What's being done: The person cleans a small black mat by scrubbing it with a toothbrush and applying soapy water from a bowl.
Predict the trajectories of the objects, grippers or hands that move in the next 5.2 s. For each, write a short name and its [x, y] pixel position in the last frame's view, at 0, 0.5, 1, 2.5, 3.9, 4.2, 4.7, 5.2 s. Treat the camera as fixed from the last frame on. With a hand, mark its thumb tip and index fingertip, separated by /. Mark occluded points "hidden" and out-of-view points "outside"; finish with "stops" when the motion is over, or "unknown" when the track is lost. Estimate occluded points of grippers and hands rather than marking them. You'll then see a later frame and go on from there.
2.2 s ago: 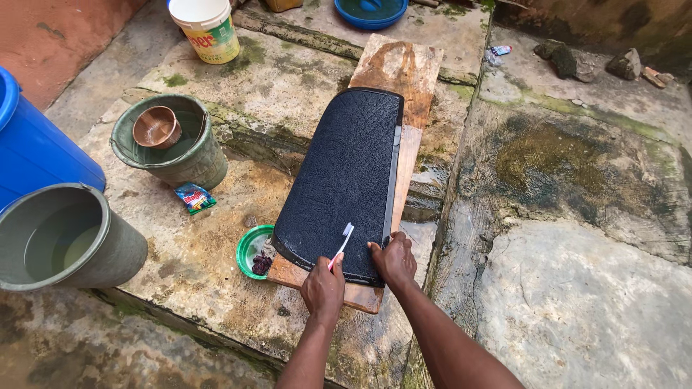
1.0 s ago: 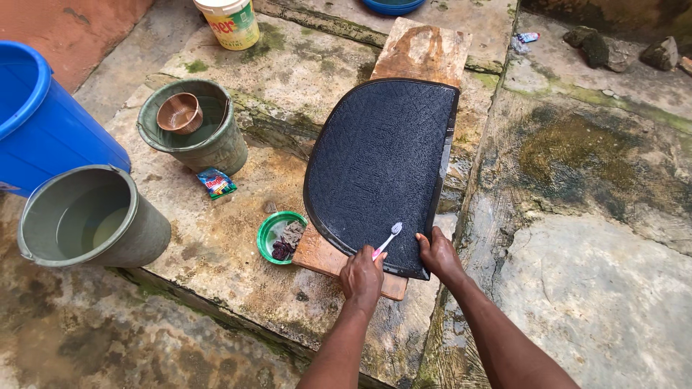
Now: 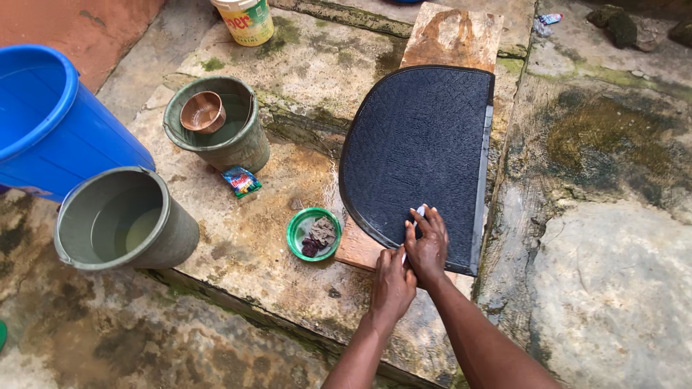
pink and white toothbrush: [412, 232] [392, 234] [392, 235] [421, 259] [418, 264] [420, 255] [404, 237] [397, 243]
purple and grey scrubbing rag: [318, 238] [318, 238] [313, 228] [425, 169] [334, 212] hidden hidden hidden
left hand: [410, 270]/[402, 244] [344, 231]/[343, 224] [315, 239]/[312, 222] [441, 183]/[419, 167] [346, 216]/[325, 206] [425, 268]/[411, 247] [403, 265]/[392, 244] [380, 265]/[371, 245]
right hand: [409, 224]/[413, 210] [389, 212]/[407, 199] [391, 216]/[405, 201] [412, 244]/[413, 216] [421, 237]/[420, 210] [416, 231]/[423, 216] [440, 251]/[470, 233] [417, 273]/[442, 245]

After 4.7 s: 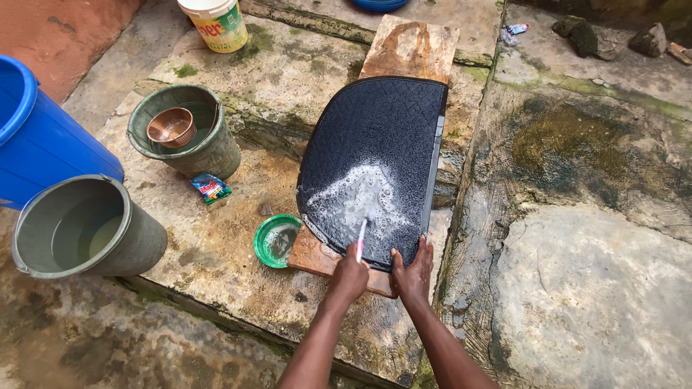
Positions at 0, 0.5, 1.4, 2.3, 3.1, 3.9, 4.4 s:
pink and white toothbrush: [360, 239] [354, 245] [336, 256] [366, 263] [365, 276] [379, 272] [379, 257]
left hand: [358, 266]/[350, 247] [337, 267]/[330, 247] [353, 287]/[350, 272] [357, 287]/[356, 264] [374, 302]/[371, 285] [377, 296]/[369, 276] [369, 277]/[363, 261]
right hand: [395, 252]/[423, 234] [372, 274]/[396, 247] [368, 310]/[387, 250] [372, 311]/[390, 249] [394, 293]/[391, 244] [393, 293]/[402, 233] [398, 292]/[405, 239]

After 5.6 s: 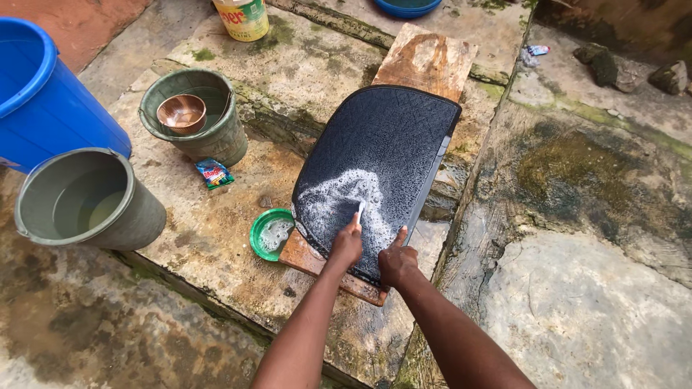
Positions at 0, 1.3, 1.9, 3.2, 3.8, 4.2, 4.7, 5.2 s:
pink and white toothbrush: [359, 217] [368, 228] [373, 254] [374, 221] [377, 201] [373, 186] [336, 216] [369, 274]
left hand: [346, 229]/[343, 216] [353, 244]/[354, 230] [359, 273]/[360, 255] [364, 223]/[362, 251] [364, 204]/[367, 216] [368, 199]/[369, 199] [338, 233]/[345, 236] [350, 283]/[354, 268]
right hand: [383, 292]/[389, 266] [380, 292]/[388, 263] [376, 293]/[390, 247] [375, 299]/[387, 249] [381, 297]/[389, 253] [380, 299]/[389, 256] [376, 296]/[388, 255] [377, 293]/[390, 260]

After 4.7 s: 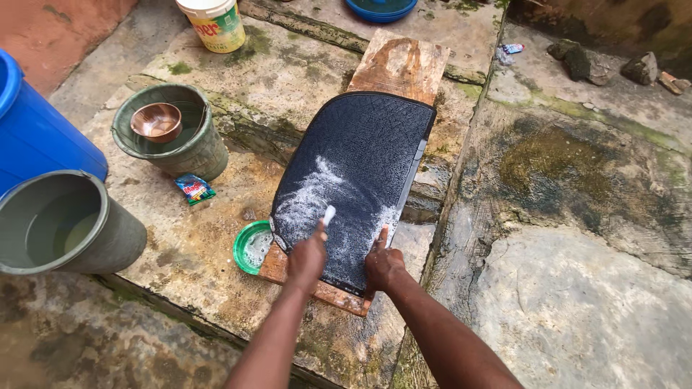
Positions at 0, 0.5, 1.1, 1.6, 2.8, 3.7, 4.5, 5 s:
pink and white toothbrush: [324, 221] [359, 278] [303, 259] [345, 224] [330, 235] [371, 251] [384, 277] [394, 248]
left hand: [326, 239]/[334, 241] [340, 288]/[344, 272] [304, 280]/[300, 263] [329, 234]/[328, 218] [330, 256]/[332, 242] [369, 278]/[366, 263] [373, 328]/[344, 260] [369, 329]/[344, 261]
right hand: [367, 299]/[379, 258] [368, 297]/[381, 263] [374, 302]/[384, 256] [375, 300]/[382, 257] [370, 297]/[386, 269] [372, 265]/[369, 266] [401, 281]/[400, 289] [403, 257]/[409, 269]

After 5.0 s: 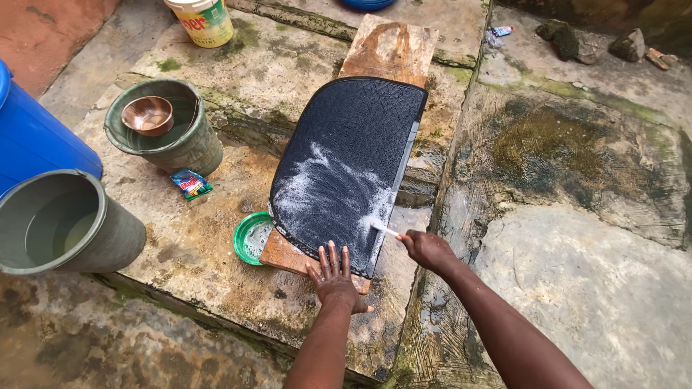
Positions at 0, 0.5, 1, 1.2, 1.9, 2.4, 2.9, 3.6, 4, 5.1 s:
pink and white toothbrush: [390, 232] [396, 223] [372, 253] [391, 218] [398, 204] [376, 224] [370, 239] [361, 235] [351, 243] [335, 236]
right hand: [400, 241]/[406, 252] [406, 231]/[409, 240] [387, 250]/[397, 255] [398, 227]/[407, 230] [398, 226]/[401, 233] [386, 231]/[391, 235] [387, 227]/[397, 233] [372, 238]/[377, 237] [370, 237]/[383, 236] [356, 232]/[365, 224]

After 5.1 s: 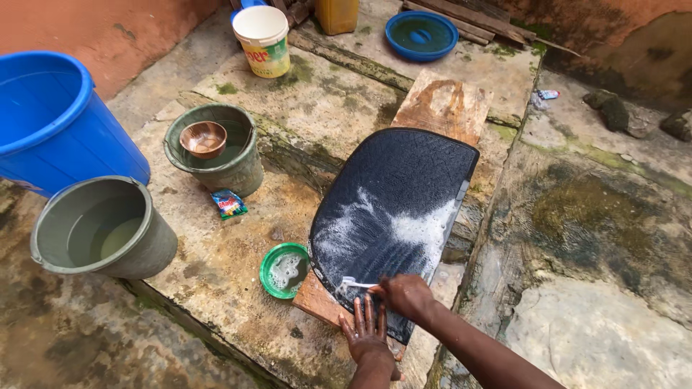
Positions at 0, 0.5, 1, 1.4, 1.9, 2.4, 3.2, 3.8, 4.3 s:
pink and white toothbrush: [364, 285] [392, 232] [356, 254] [349, 258] [354, 242] [378, 203] [376, 197] [369, 268] [428, 225]
left hand: [399, 379]/[379, 304] [394, 376]/[380, 303] [390, 363]/[381, 302] [391, 363]/[383, 302] [392, 359]/[382, 305] [391, 358]/[382, 305] [383, 354]/[382, 304] [383, 357]/[380, 304] [378, 359]/[376, 303]
right hand: [387, 284]/[396, 276] [399, 248]/[407, 252] [375, 253]/[386, 266] [369, 251]/[380, 255] [364, 248]/[375, 254] [376, 218]/[388, 224] [378, 196]/[392, 206] [396, 250]/[407, 256] [440, 242]/[443, 235]

